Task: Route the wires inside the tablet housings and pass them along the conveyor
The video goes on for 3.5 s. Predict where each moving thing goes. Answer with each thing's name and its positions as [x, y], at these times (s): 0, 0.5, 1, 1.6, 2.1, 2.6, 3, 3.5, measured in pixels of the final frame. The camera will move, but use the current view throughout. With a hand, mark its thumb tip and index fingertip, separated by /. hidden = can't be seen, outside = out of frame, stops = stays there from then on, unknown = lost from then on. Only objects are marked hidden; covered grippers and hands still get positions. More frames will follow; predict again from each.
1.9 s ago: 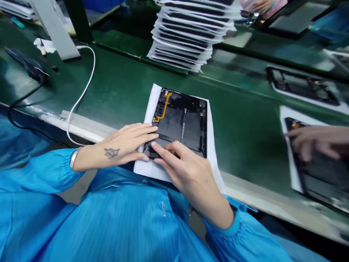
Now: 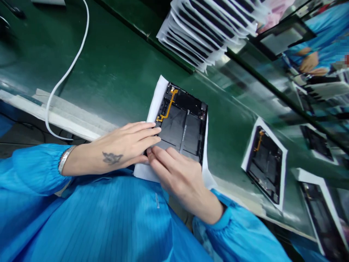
black tablet housing on white sheet: [180, 125] [180, 130] [183, 134] [180, 131] stops
black stick tool: hidden hidden [245, 228] [174, 203] [192, 167] [186, 168] [206, 181] [190, 203]
left hand: [151, 162]/[160, 142] [147, 162]/[160, 137] [131, 151]/[148, 149] [133, 155]/[150, 153] [140, 158]/[160, 152] [139, 157]/[155, 154] [140, 159]/[151, 155] [156, 162]/[166, 157]
right hand: [153, 159]/[149, 160] [153, 161]/[149, 158] [240, 222]/[181, 173] [165, 172]/[164, 167] [170, 152]/[162, 159] [164, 156]/[157, 162] [181, 165]/[174, 168] [171, 176]/[166, 177]

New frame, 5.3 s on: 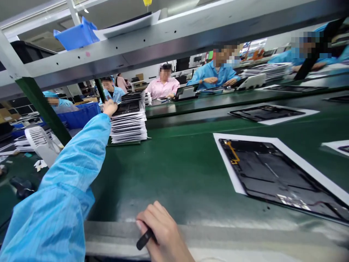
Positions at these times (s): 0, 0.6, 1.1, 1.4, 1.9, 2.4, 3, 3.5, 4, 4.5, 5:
black tablet housing on white sheet: [275, 173] [275, 173] [267, 171] [262, 168] [226, 181] [153, 195] stops
black stick tool: [145, 238] [236, 224] [248, 203] [248, 200] [200, 223] [174, 260] outside outside outside outside outside
right hand: [142, 221]/[139, 229] [250, 218]/[224, 204] [269, 200]/[249, 197] [256, 194]/[248, 195] [220, 215]/[203, 211] [154, 251]/[135, 232] [148, 257]/[140, 245] [142, 243]/[133, 226] [127, 233]/[124, 241] [126, 234]/[122, 242] [124, 240]/[119, 233]

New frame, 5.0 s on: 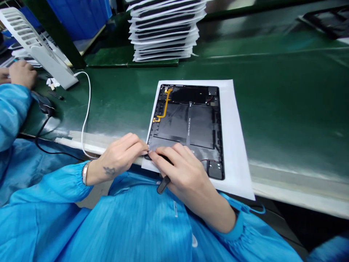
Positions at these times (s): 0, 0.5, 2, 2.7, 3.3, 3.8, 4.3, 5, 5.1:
black tablet housing on white sheet: [187, 127] [188, 127] [165, 123] [171, 123] [170, 128] [173, 126] stops
black stick tool: [164, 184] [161, 183] hidden hidden [190, 212] [197, 213] [183, 158] [198, 172] [214, 177]
left hand: [144, 151]/[147, 152] [137, 155]/[147, 149] [151, 160]/[160, 140] [150, 160]/[158, 137] [139, 156]/[151, 151] [139, 155]/[154, 152] [151, 161]/[162, 152] [142, 158]/[152, 153] [143, 157]/[152, 152]
right hand: [158, 160]/[150, 153] [154, 161]/[149, 154] [164, 158]/[153, 149] [157, 159]/[155, 154] [164, 187]/[159, 167] [178, 177]/[170, 166] [161, 149]/[154, 155] [170, 158]/[162, 160] [180, 161]/[172, 162]

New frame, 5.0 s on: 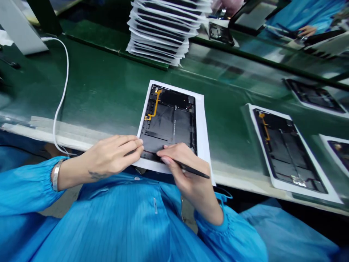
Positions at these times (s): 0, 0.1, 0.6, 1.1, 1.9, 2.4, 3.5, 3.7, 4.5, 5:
black tablet housing on white sheet: [169, 124] [170, 124] [169, 124] [170, 129] [198, 60] outside outside outside outside hidden
black tablet housing on white sheet: [286, 149] [286, 149] [286, 149] [286, 149] [286, 149] [286, 149] [286, 145] [286, 149] [172, 125] [173, 127]
black stick tool: [188, 168] [199, 171] [186, 197] [159, 182] [165, 154] [164, 157] [279, 189] [270, 189] [212, 184] [206, 179]
left hand: [134, 155]/[143, 149] [135, 154]/[143, 149] [149, 158]/[155, 153] [140, 164]/[141, 163] [193, 14]/[185, 14] outside [159, 112]/[178, 106] [175, 120]/[183, 118] [153, 130]/[156, 114] [149, 145]/[145, 149]
right hand: [163, 156]/[155, 157] [171, 158]/[164, 159] [165, 169]/[157, 166] [158, 166]/[155, 165] [167, 145]/[160, 143] [164, 145]/[159, 150] [312, 195]/[285, 182] [295, 189]/[270, 180] [200, 174]/[164, 162] [193, 166]/[168, 165]

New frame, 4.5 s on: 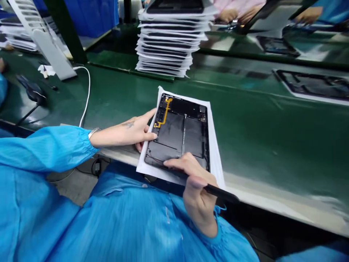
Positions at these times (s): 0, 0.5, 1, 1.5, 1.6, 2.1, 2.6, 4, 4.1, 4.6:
black stick tool: [210, 188] [205, 184] [212, 185] [209, 184] [210, 184] [155, 181] [160, 176] [162, 176] [163, 176] [161, 185]
left hand: [157, 137]/[161, 122] [152, 150]/[149, 154] [151, 146]/[150, 149] [152, 153]/[153, 158] [152, 151]/[150, 157] [148, 153]/[150, 152] [150, 152]/[150, 154] [149, 150]/[148, 149] [149, 152]/[149, 151] [147, 151]/[147, 153]
right hand: [195, 176]/[164, 166] [189, 169]/[169, 170] [205, 172]/[171, 161] [197, 171]/[167, 162] [201, 171]/[170, 162] [156, 158]/[151, 160] [158, 157]/[151, 160] [157, 157]/[152, 161] [156, 156]/[152, 161] [159, 161]/[150, 155]

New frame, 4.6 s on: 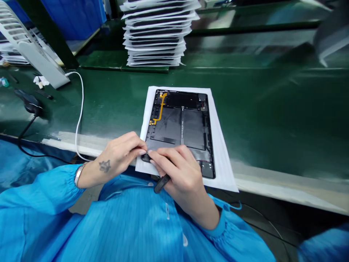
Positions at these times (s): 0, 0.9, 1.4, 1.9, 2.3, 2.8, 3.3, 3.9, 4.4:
black tablet housing on white sheet: [180, 130] [179, 130] [172, 126] [167, 126] [166, 125] [167, 124] [167, 128] [170, 128] [170, 126]
black stick tool: [162, 183] [154, 185] hidden hidden hidden hidden hidden [179, 204] [197, 176]
left hand: [144, 150]/[145, 152] [135, 161]/[144, 154] [143, 157]/[153, 138] [146, 159]/[155, 139] [148, 160]/[156, 140] [147, 161]/[155, 140] [136, 153]/[146, 139] [135, 156]/[149, 154] [144, 160]/[157, 153]
right hand: [158, 159]/[148, 154] [145, 167]/[146, 154] [160, 162]/[154, 138] [165, 159]/[147, 152] [160, 161]/[149, 155] [152, 164]/[152, 163] [179, 155]/[168, 139] [161, 174]/[155, 163] [169, 162]/[159, 158]

